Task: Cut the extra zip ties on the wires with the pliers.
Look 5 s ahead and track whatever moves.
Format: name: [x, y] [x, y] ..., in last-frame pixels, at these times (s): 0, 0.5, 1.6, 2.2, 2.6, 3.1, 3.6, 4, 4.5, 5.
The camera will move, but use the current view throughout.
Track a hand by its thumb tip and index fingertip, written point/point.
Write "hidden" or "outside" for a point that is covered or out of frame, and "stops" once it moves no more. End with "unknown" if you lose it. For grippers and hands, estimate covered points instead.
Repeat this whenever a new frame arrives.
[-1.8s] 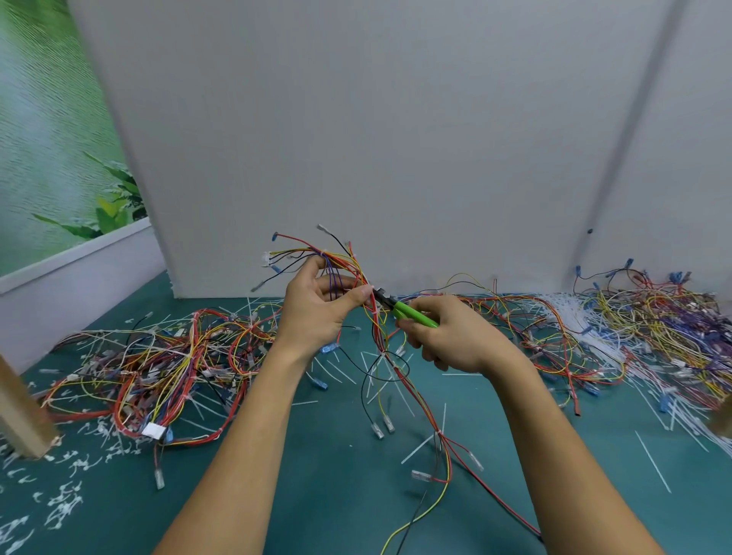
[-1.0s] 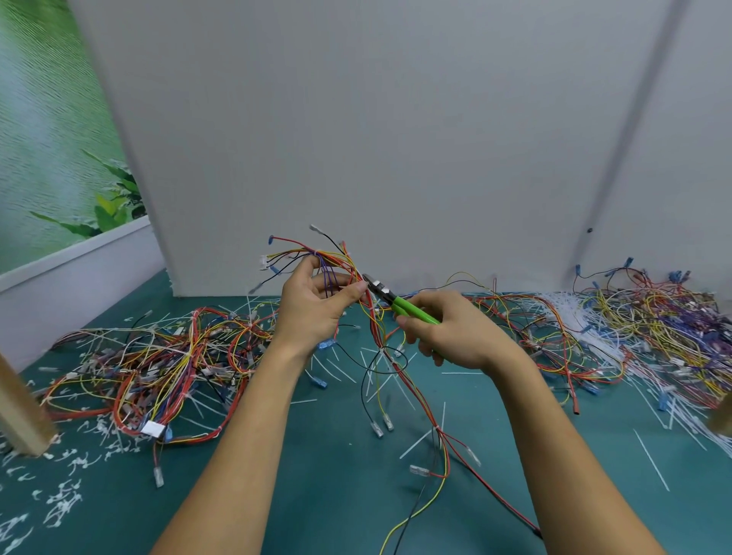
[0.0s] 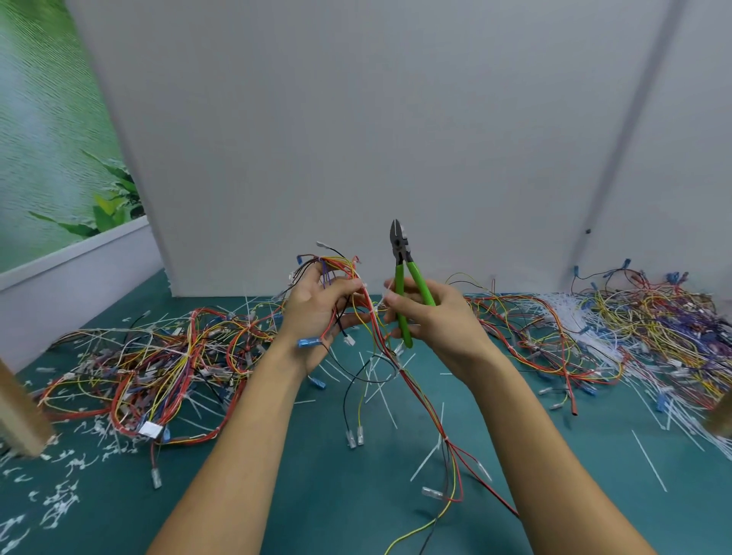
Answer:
green-handled cutting pliers: [406, 272] [406, 273] [398, 276] [428, 270] [432, 275] [413, 324] [409, 326] [403, 326] [401, 325] [398, 322]
multicolored wire harness with zip ties: [379, 332] [381, 332] [383, 336] [392, 334] [386, 335] [369, 341] stops
left hand: [359, 281]/[353, 268] [365, 280]/[356, 266] [375, 300]/[362, 286] [392, 309]/[372, 282] [379, 300]/[355, 275] [363, 288]/[339, 269] [357, 285]/[339, 265] [353, 287]/[334, 265] [358, 288]/[338, 263] [360, 291]/[337, 274]
right hand: [386, 297]/[384, 288] [388, 293]/[384, 291] [380, 307]/[379, 296] [397, 296]/[400, 286] [416, 290]/[414, 284] [417, 343]/[405, 346] [405, 340]/[398, 347] [401, 339]/[395, 345] [398, 338]/[393, 344] [392, 333]/[391, 347]

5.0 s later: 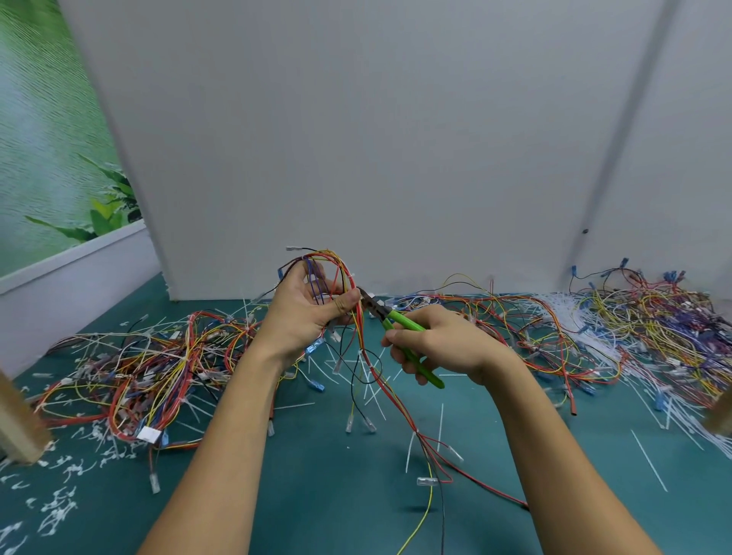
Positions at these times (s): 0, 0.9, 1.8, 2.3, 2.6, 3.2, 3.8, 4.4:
right hand: [390, 335]/[390, 349] [375, 337]/[393, 351] [363, 334]/[380, 352] [364, 331]/[384, 347] [361, 333]/[383, 351] [369, 330]/[389, 346] [366, 334]/[385, 352] [365, 335]/[385, 352]

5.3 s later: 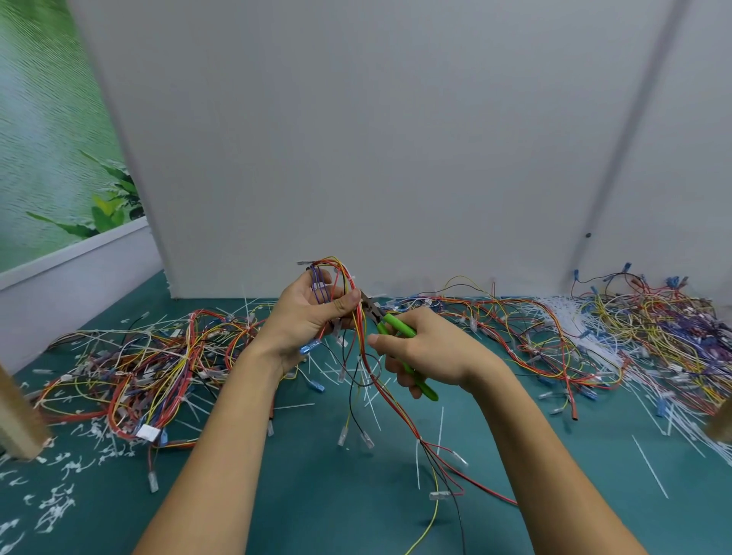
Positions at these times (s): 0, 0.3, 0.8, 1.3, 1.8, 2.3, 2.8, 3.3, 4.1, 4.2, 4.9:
left hand: [358, 296]/[339, 281] [362, 298]/[343, 283] [360, 296]/[340, 281] [361, 297]/[343, 285] [363, 296]/[344, 283] [359, 290]/[340, 277] [360, 300]/[343, 284] [361, 301]/[346, 286] [364, 304]/[352, 288] [363, 301]/[348, 288] [364, 304]/[356, 285]
right hand: [371, 337]/[393, 351] [373, 339]/[390, 357] [373, 340]/[395, 353] [366, 343]/[389, 364] [373, 338]/[392, 355] [366, 331]/[390, 352] [369, 340]/[386, 359] [370, 339]/[395, 356] [371, 347]/[390, 362] [369, 343]/[391, 356] [371, 347]/[383, 362]

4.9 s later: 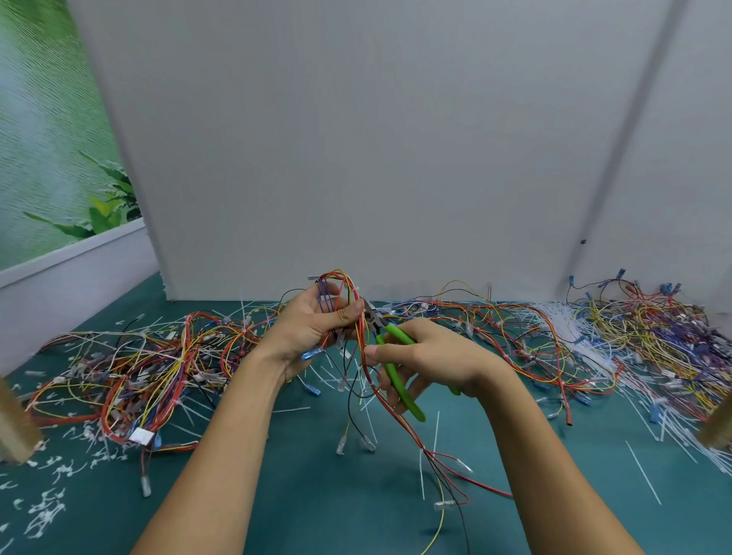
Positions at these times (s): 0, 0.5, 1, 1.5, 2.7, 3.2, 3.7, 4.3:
left hand: [361, 308]/[353, 289] [348, 295]/[338, 281] [353, 305]/[339, 288] [359, 304]/[341, 287] [353, 302]/[339, 283] [353, 306]/[338, 288] [355, 310]/[349, 288] [357, 307]/[342, 292]
right hand: [368, 351]/[379, 366] [357, 339]/[382, 358] [362, 349]/[387, 363] [362, 349]/[385, 367] [367, 347]/[389, 370] stops

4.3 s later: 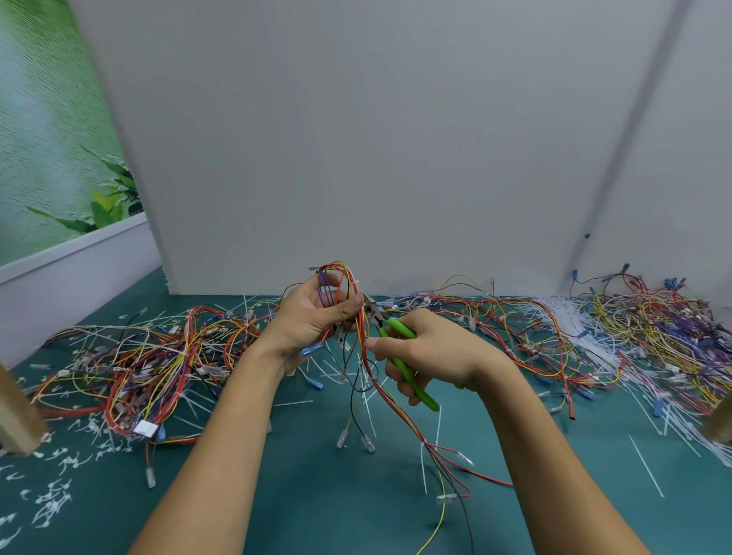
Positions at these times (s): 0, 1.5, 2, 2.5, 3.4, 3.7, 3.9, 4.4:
green-handled cutting pliers: [395, 332] [406, 341] [391, 370] [402, 389] [405, 391] stops
multicolored wire harness with zip ties: [365, 352] [386, 346] [373, 358] [387, 378] [387, 381] stops
left hand: [359, 300]/[345, 286] [287, 280]/[287, 285] [371, 342]/[376, 353] [382, 363]/[379, 362] [387, 363]/[386, 365] stops
right hand: [370, 343]/[391, 359] [385, 346]/[404, 364] [386, 382]/[387, 396] [392, 397]/[394, 411] [390, 392]/[408, 414] [390, 404]/[401, 415] [390, 401]/[401, 416] [394, 393]/[409, 413]

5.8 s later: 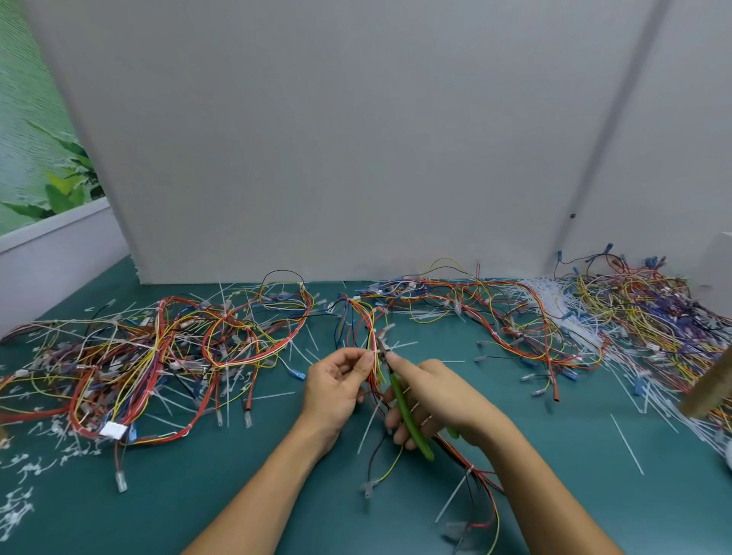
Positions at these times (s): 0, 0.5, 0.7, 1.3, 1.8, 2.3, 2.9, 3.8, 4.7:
green-handled cutting pliers: [403, 392] [407, 380] [406, 380] [404, 380] [399, 379] [401, 380] [397, 381] [391, 381] [388, 381]
multicolored wire harness with zip ties: [379, 383] [380, 382] [380, 382] [378, 380] [374, 376] [375, 377] [373, 378] [368, 374] [367, 374]
right hand: [384, 352]/[390, 400] [381, 379]/[407, 407] [378, 378]/[403, 408] [378, 374]/[403, 403] [372, 378]/[398, 403] [374, 378]/[399, 401] [368, 376]/[384, 397] [363, 382]/[381, 396] [360, 379]/[383, 394]

